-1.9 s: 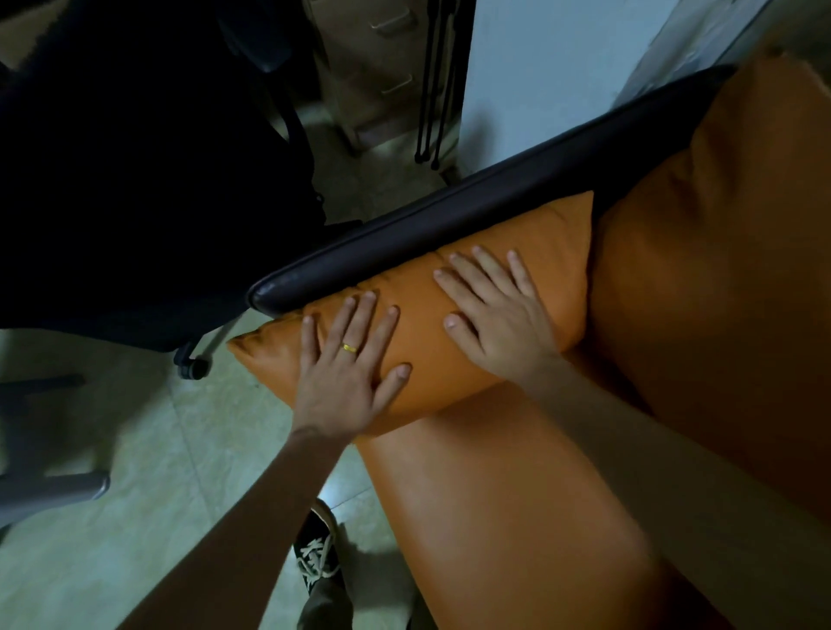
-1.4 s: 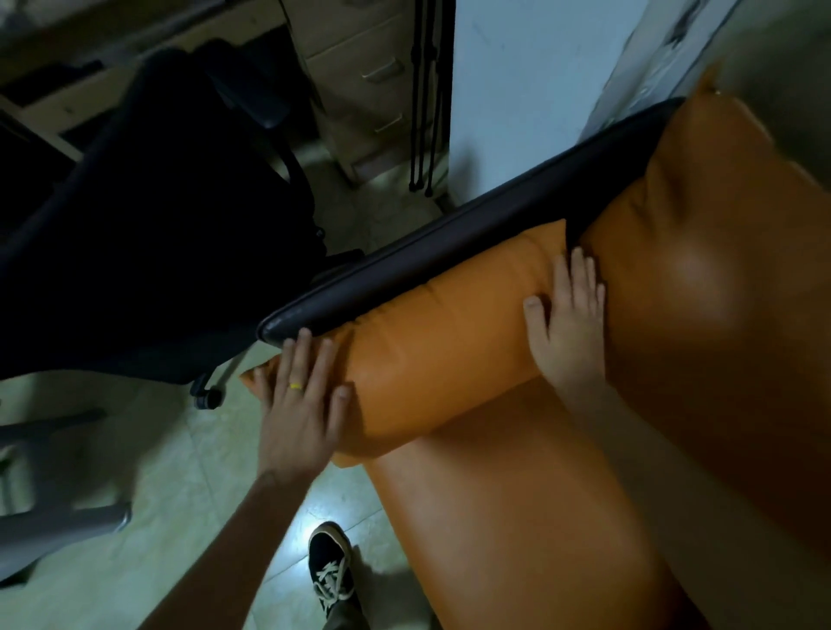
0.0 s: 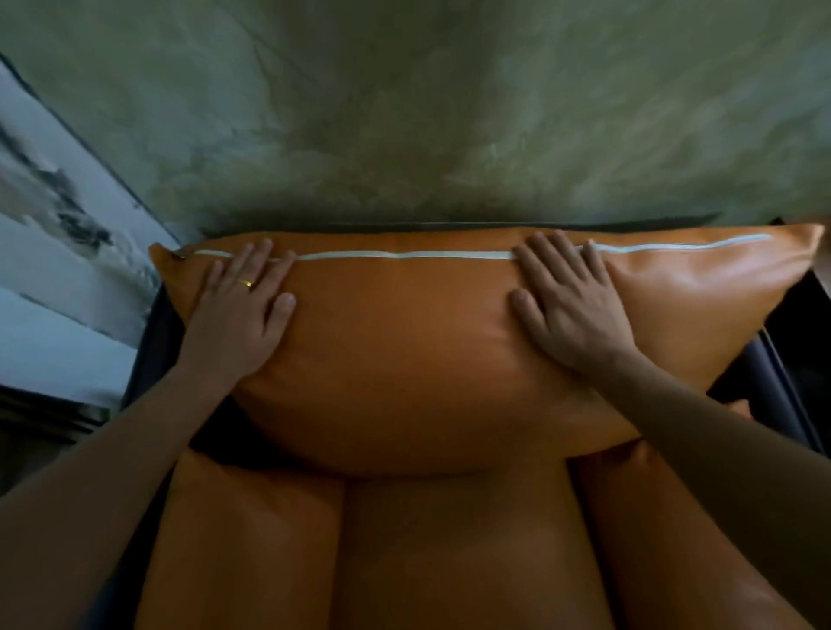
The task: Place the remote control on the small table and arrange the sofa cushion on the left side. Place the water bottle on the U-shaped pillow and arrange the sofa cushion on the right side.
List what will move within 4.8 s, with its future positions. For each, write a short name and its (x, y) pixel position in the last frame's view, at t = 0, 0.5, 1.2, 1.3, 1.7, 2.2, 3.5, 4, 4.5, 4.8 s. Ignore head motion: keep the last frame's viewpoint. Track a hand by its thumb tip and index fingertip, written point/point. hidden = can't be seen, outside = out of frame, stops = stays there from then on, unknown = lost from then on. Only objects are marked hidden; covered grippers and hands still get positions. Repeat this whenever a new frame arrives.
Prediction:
left hand: (287, 294)/(287, 256) (433, 439)/(454, 383) (554, 480)/(572, 439) (668, 497)/(693, 459) (757, 521)/(777, 494) outside outside outside outside outside
right hand: (517, 292)/(524, 250) (493, 405)/(484, 341) (696, 491)/(729, 441) (772, 535)/(808, 489) outside outside unknown

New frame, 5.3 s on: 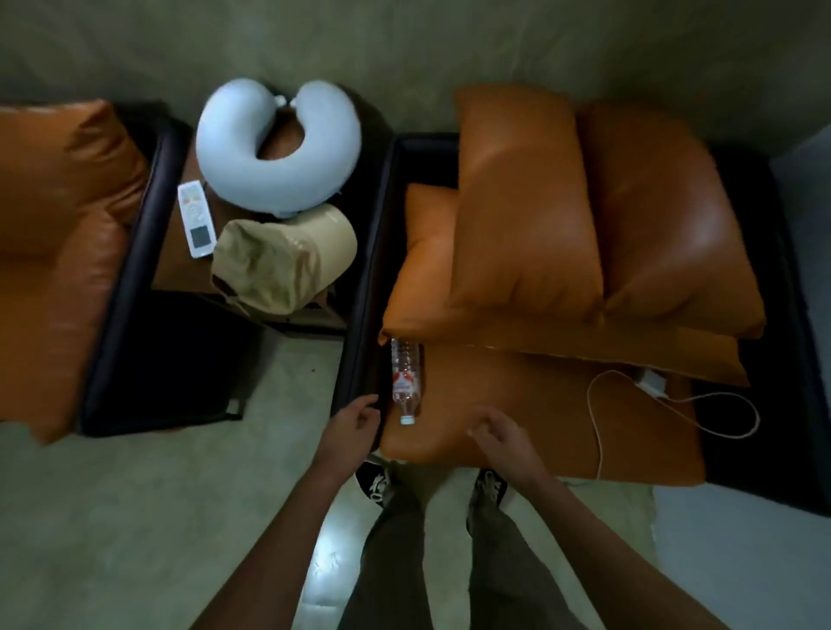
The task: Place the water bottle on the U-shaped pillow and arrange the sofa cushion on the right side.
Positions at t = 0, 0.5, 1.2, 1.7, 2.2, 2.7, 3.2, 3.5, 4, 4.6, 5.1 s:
clear plastic water bottle: (405, 375) (405, 375) (412, 376) (431, 430) (382, 329) (304, 157) (263, 114) (271, 133) (261, 131) (255, 124) (255, 124)
left hand: (377, 411)/(377, 395) (386, 405)/(395, 384) (380, 424)/(388, 403) (352, 411)/(361, 397) (304, 327)/(309, 310) (233, 220)/(238, 205) (200, 158)/(197, 141) (212, 171)/(207, 154) (220, 168)/(219, 154) (307, 238)/(307, 219) (432, 295)/(431, 277)
right hand: (474, 422)/(467, 407) (415, 417)/(426, 404) (413, 410)/(427, 394) (460, 436)/(458, 432) (406, 322)/(404, 314) (311, 113)/(311, 107) (248, 67)/(254, 63) (252, 90)/(257, 84) (226, 92)/(233, 73) (357, 223)/(367, 204) (529, 300)/(531, 275)

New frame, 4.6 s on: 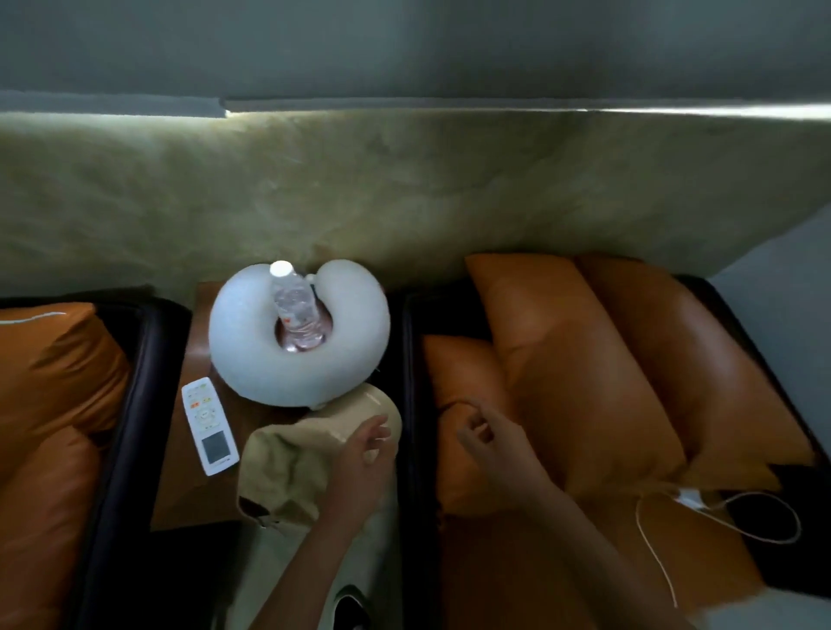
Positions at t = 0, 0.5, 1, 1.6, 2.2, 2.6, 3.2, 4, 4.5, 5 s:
white charger with cable: (689, 498) (689, 498) (689, 498) (689, 498) (689, 498) (689, 498) (689, 498) (689, 498) (701, 520) (781, 582)
small orange leather cushion: (571, 370) (571, 370) (557, 372) (560, 379) (509, 502) (463, 517) (482, 513) stops
left hand: (391, 440)/(386, 417) (555, 499)/(537, 471) (606, 419)/(544, 382) (609, 412)/(552, 372) (557, 605)/(486, 527) outside/(420, 560) (612, 620)/(613, 589) (676, 562)/(663, 541) (672, 558)/(663, 543) outside/(686, 626)
right hand: (458, 425)/(457, 396) (680, 506)/(668, 474) (654, 412)/(662, 381) (650, 399)/(650, 356) (616, 593)/(618, 507) outside/(559, 542) (709, 612)/(718, 565) (715, 539)/(715, 504) (705, 543)/(704, 510) (782, 614)/(778, 577)

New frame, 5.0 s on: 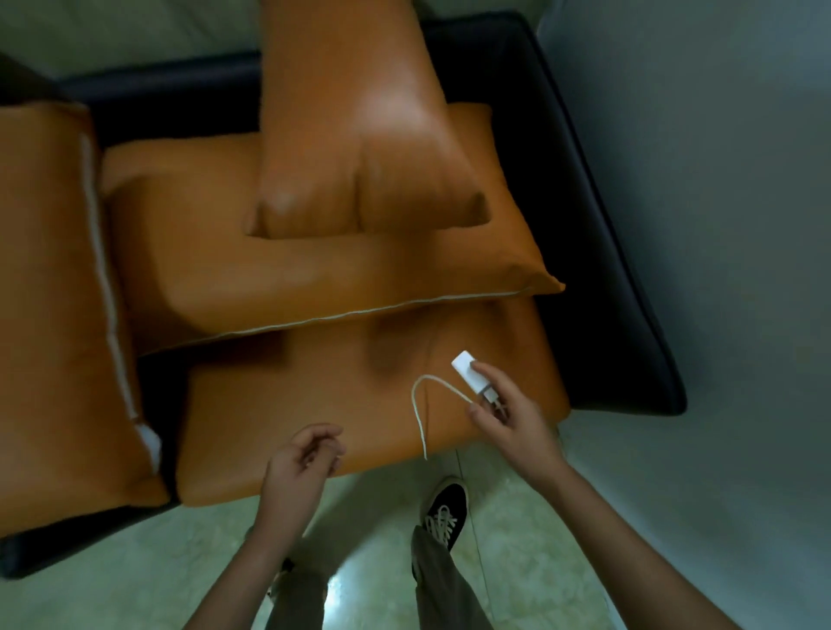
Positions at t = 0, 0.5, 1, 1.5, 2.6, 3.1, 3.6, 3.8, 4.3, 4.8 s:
white charger with cable: (471, 372) (64, 371) hidden hidden outside outside outside outside stops
left hand: (330, 445)/(339, 436) outside outside outside outside outside outside outside outside outside
right hand: (469, 409)/(470, 366) (77, 464)/(51, 360) unknown

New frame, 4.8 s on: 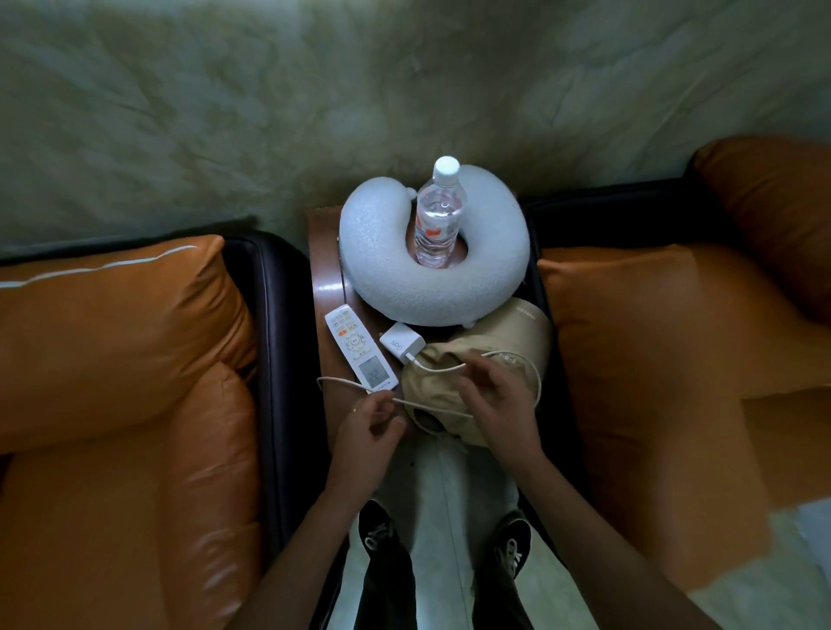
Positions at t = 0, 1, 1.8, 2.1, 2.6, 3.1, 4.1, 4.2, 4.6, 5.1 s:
small orange leather cushion: (773, 221) (773, 221) (736, 267) (709, 281) (720, 285) outside outside outside outside outside
left hand: (401, 419)/(402, 396) (794, 507)/(792, 476) outside outside outside/(825, 212) outside outside outside outside (813, 321)/(779, 291)
right hand: (460, 381)/(461, 358) outside outside outside outside outside outside outside outside outside

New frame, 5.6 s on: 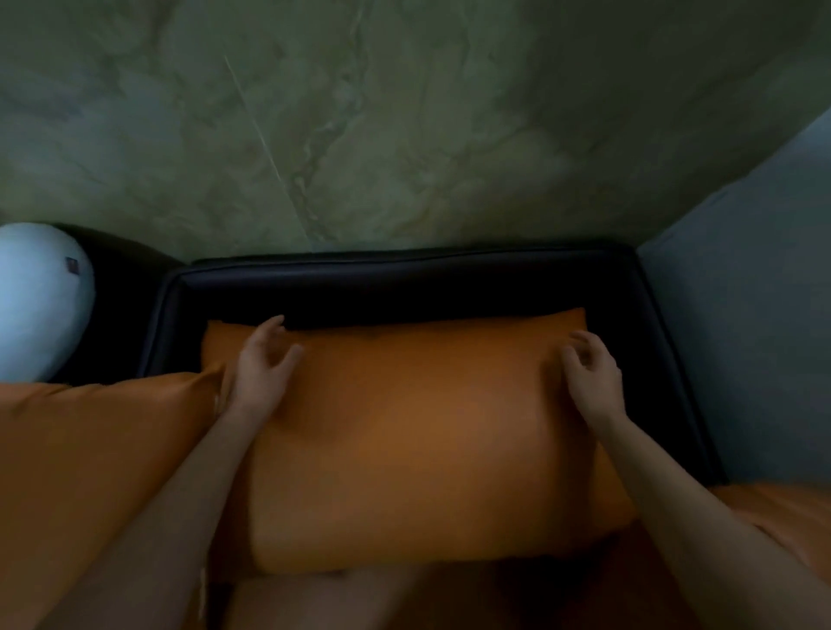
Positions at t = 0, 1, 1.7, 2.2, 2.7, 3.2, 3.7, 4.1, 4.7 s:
large orange leather cushion: (415, 442) (426, 428) (441, 416) (471, 369) (451, 375) (449, 378) (434, 362) (428, 360) (411, 362)
left hand: (300, 352)/(283, 322) (266, 319)/(209, 318) (268, 312)/(203, 307) (275, 300)/(194, 283) (265, 291)/(187, 272) (263, 290)/(197, 260) (242, 300)/(156, 272) (284, 310)/(244, 272) (488, 402)/(497, 376)
right hand: (564, 345)/(569, 331) (562, 318)/(585, 311) (584, 305)/(629, 279) (650, 277)/(723, 256) (640, 279)/(690, 264) (634, 285)/(693, 246) (643, 280)/(699, 250) (589, 291)/(643, 258) (661, 477)/(680, 440)

